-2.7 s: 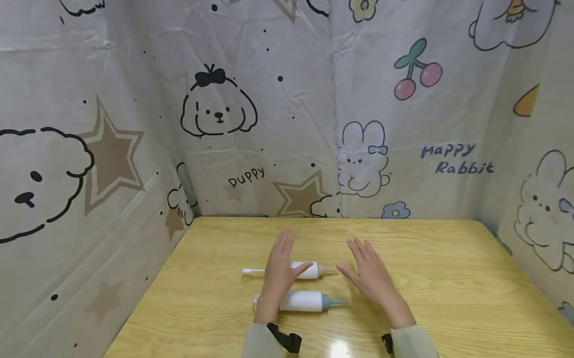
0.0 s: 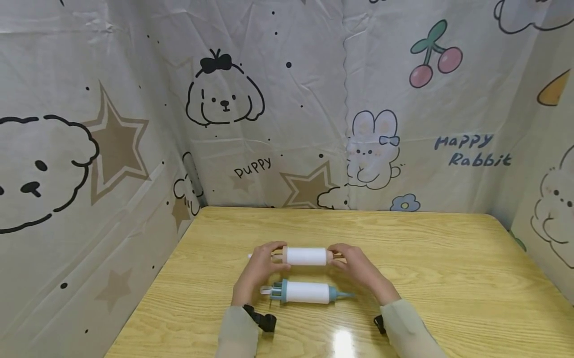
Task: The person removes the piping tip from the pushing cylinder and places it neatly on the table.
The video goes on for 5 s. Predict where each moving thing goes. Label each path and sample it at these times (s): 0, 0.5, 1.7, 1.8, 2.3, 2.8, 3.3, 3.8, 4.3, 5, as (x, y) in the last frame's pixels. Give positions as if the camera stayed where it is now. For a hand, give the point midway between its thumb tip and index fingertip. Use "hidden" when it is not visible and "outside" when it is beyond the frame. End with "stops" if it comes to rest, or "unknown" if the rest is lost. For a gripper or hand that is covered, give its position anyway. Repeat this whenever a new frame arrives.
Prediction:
white piping cylinder with pink collar: (305, 257) (311, 256) (344, 256) stops
pink screw-on coupler ring: (329, 257) (335, 256) (371, 257) stops
slender pink piping tip: (338, 257) (344, 256) (380, 257) stops
left hand: (289, 252) (293, 251) (324, 250) stops
right hand: (326, 255) (331, 254) (365, 255) (368, 255) (369, 255) (372, 250) (368, 257) (367, 258) (365, 257) (364, 251)

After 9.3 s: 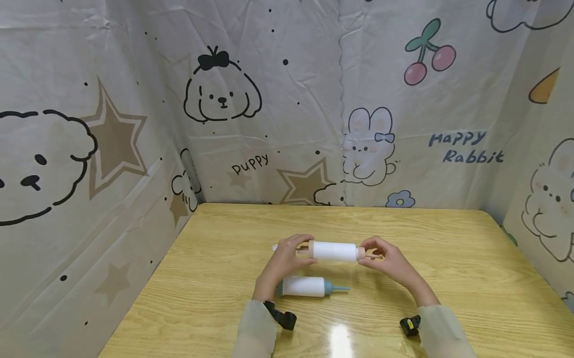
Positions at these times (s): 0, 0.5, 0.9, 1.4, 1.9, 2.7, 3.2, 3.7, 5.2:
pink screw-on coupler ring: (361, 254) (363, 252) (366, 252) (366, 253) (366, 253) (366, 253) (364, 253) (356, 256) (344, 257)
slender pink piping tip: (372, 256) (374, 254) (376, 253) (376, 254) (375, 254) (376, 254) (374, 254) (365, 258) (353, 262)
left hand: (315, 247) (314, 247) (312, 249) (313, 253) (312, 256) (311, 255) (316, 247) (331, 251) (338, 255)

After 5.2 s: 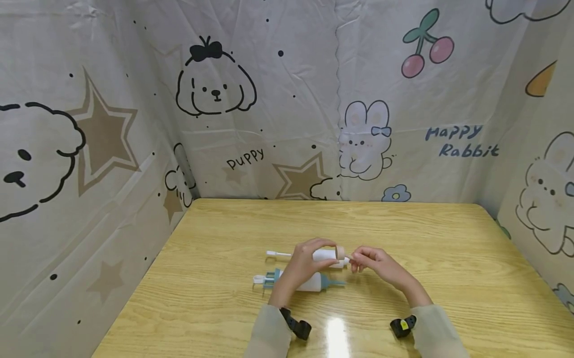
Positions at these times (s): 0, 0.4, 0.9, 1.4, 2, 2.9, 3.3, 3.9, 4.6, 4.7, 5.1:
pink screw-on coupler ring: (340, 253) (341, 257) (342, 259) (341, 257) (343, 257) (361, 256) (372, 257) (386, 259) (402, 259) stops
slender pink piping tip: (349, 258) (348, 258) (335, 259) (335, 257) (335, 256) (339, 251) (347, 251) (360, 254) (372, 254) (375, 254) (378, 254)
left hand: (335, 251) (337, 255) (336, 259) (335, 256) (334, 254) (334, 250) (342, 249) (354, 251) (367, 252) (370, 252) (372, 251)
right hand: (351, 257) (350, 259) (347, 260) (341, 254) (341, 254) (358, 254) (369, 255) (382, 256) (398, 257) stops

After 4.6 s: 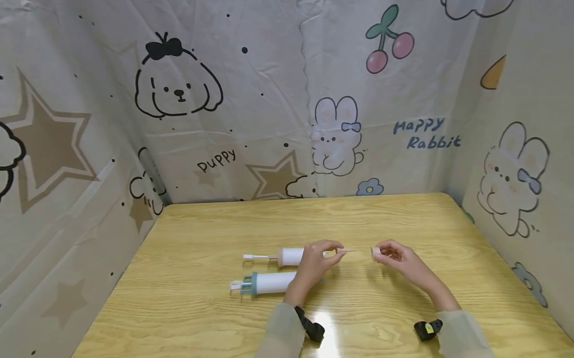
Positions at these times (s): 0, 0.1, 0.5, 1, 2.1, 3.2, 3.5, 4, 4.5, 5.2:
pink screw-on coupler ring: (376, 253) (378, 253) (379, 252) (378, 253) (382, 262) stops
slender pink piping tip: (347, 250) (349, 250) (352, 249) (354, 249) (358, 255) (359, 263) stops
left hand: (342, 248) (344, 248) (347, 247) (348, 246) (354, 253) (351, 262) (350, 262) (356, 254) (348, 248) (296, 255)
right hand: (372, 250) (374, 251) (376, 251) (376, 251) (377, 261) (377, 261) (377, 261) (376, 259) (372, 244) (325, 256)

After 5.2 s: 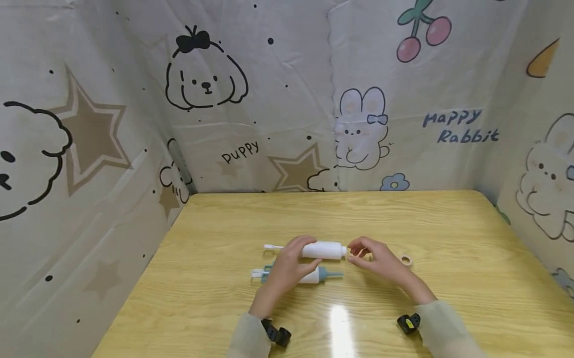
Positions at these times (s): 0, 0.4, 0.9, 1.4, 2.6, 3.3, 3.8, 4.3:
white piping cylinder with teal nozzle: (305, 275) (305, 275) (297, 272) (298, 273) (333, 272) stops
left hand: (318, 248) (292, 255) (280, 266) (278, 270) (310, 269) stops
right hand: (346, 251) (326, 263) (321, 272) (321, 271) (358, 271) (363, 265) (362, 273) (356, 274)

